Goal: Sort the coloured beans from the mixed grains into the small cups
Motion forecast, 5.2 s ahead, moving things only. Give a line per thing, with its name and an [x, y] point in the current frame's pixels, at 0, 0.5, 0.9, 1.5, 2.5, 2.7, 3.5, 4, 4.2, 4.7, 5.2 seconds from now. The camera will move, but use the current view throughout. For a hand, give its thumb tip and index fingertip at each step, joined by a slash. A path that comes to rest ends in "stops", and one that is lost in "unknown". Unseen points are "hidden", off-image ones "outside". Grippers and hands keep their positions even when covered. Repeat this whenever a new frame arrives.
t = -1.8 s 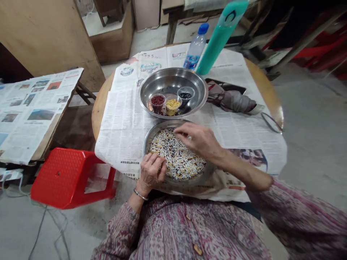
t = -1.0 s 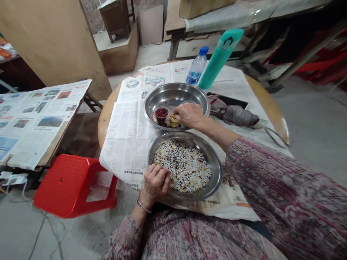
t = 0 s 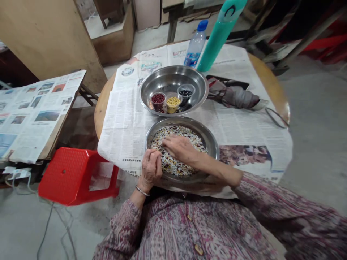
left hand: [158, 157]/[163, 156] [159, 157]/[164, 156] [162, 157]/[166, 158] [168, 158]/[169, 156] [177, 150]/[182, 148] [191, 163]/[195, 162] [184, 167]/[185, 156] [186, 137]/[187, 131] [172, 135]/[173, 136] [165, 153]/[166, 154] [163, 153]/[162, 159]
right hand: [166, 146]/[165, 149] [172, 153]/[171, 154] unknown

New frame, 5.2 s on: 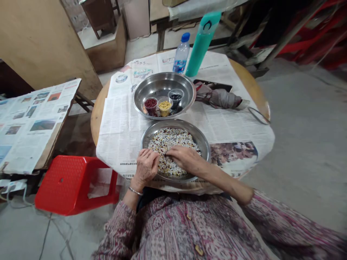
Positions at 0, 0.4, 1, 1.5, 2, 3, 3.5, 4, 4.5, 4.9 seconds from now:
right hand: [172, 156]/[165, 158] [158, 159]/[154, 154] [167, 158]/[161, 156] [187, 161]/[191, 166] [159, 146]/[155, 144] [166, 150]/[163, 148] [161, 160]/[158, 162] [167, 150]/[163, 149] [168, 162]/[165, 164] [174, 139]/[170, 138]

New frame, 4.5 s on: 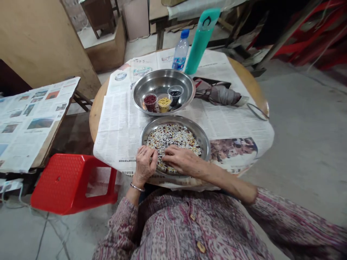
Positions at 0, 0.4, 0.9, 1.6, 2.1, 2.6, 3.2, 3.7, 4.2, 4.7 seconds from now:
black bean: hidden hidden hidden [169, 147] [178, 88] [175, 94] hidden hidden hidden hidden
left hand: [156, 152]/[157, 158] [156, 152]/[156, 158] [156, 152]/[157, 158] [155, 152]/[157, 156] [155, 151]/[158, 151] [155, 152]/[158, 152] [155, 151]/[158, 151] [152, 150]/[154, 148] stops
right hand: [168, 159]/[164, 161] [173, 135]/[169, 135] [175, 150]/[172, 154] [172, 150]/[170, 153] [179, 90]/[177, 92] [172, 89]/[177, 93] [173, 111]/[173, 115] [162, 141]/[159, 143] [172, 149]/[169, 153] [164, 148]/[160, 149]

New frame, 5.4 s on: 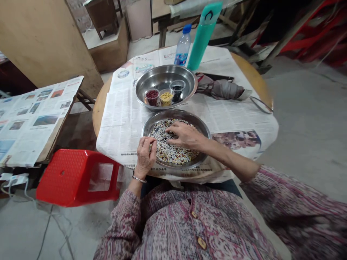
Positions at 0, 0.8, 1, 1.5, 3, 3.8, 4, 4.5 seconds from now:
left hand: [155, 142]/[157, 142] [156, 143]/[158, 143] [165, 149]/[167, 139] [171, 137]/[175, 135] [189, 154]/[195, 152] [178, 153]/[185, 148] [187, 137]/[193, 129] [181, 134]/[181, 132]
right hand: [169, 140]/[166, 136] [189, 138]/[181, 140] [188, 140]/[182, 137] [181, 139]/[176, 136] [200, 137]/[192, 137] [199, 138]/[191, 136] [201, 137]/[193, 132] [202, 137]/[194, 131]

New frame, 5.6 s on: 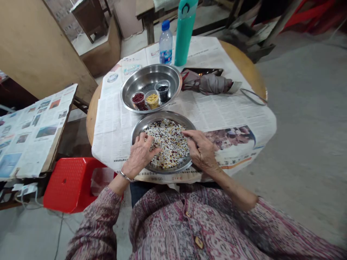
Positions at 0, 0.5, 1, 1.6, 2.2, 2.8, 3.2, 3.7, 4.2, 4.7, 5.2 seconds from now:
left hand: [157, 147]/[154, 142] [171, 137]/[170, 131] [163, 148]/[169, 149] [162, 154]/[161, 139] [177, 140]/[182, 137] [161, 138]/[161, 133] [163, 146]/[168, 145] [160, 136]/[164, 136] [168, 155]/[174, 150] [180, 155]/[181, 143] [162, 141]/[161, 133]

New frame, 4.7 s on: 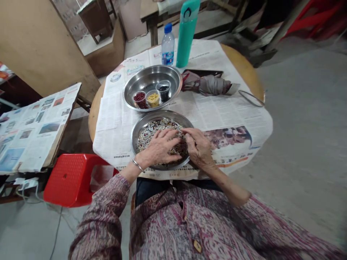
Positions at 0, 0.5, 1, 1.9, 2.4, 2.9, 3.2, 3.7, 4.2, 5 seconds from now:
left hand: [178, 153]/[180, 141] [161, 139]/[160, 132] [179, 146]/[178, 128] [171, 150]/[162, 129] [179, 150]/[178, 129] [174, 140]/[165, 123] [182, 157]/[183, 139] [150, 153]/[150, 152] [172, 139]/[173, 137] [179, 135]/[179, 129]

